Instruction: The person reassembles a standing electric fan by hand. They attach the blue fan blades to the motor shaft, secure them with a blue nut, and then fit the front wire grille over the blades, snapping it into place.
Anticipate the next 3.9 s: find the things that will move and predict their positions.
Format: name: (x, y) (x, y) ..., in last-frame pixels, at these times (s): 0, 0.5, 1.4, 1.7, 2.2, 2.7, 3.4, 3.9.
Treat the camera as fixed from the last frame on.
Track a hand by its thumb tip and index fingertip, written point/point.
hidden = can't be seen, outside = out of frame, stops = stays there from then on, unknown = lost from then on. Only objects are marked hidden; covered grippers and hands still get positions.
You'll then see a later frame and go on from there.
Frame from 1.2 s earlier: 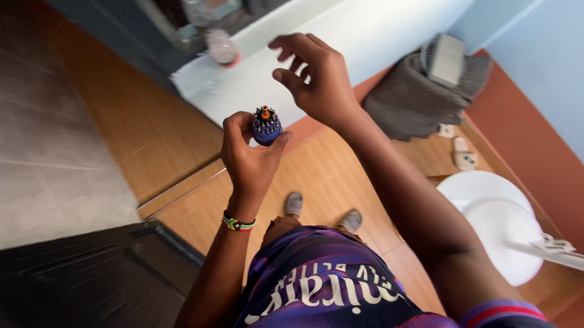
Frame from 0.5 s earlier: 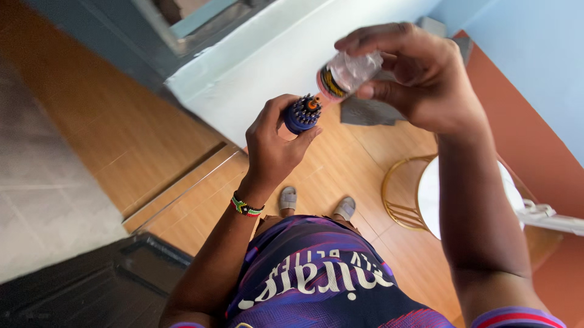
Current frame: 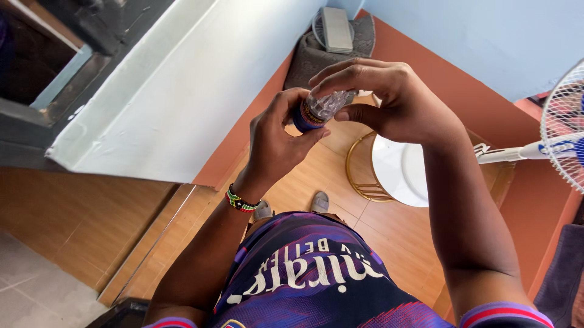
blue screwdriver bit holder: (306, 117) (323, 115) (273, 130) (155, 146) (71, 116) (78, 107) hidden hidden
clear plastic bit holder cap: (328, 101) (350, 94) (281, 113) (153, 127) (56, 97) (55, 91) hidden hidden
white standing fan with blue blades: (561, 146) (561, 146) (561, 146) (561, 146) (561, 146) (561, 146) (561, 146) outside
left hand: (329, 131)/(310, 93) (344, 129)/(320, 80) (292, 128)/(261, 107) (185, 134)/(144, 121) (101, 109)/(55, 95) (174, 126)/(147, 115) (498, 181)/(489, 135) (542, 154)/(525, 128)
right hand: (336, 120)/(323, 94) (335, 113)/(357, 65) (275, 125)/(280, 92) (172, 143)/(165, 101) (93, 119)/(59, 80) (193, 121)/(187, 87) (536, 218)/(536, 217) (580, 249)/(562, 234)

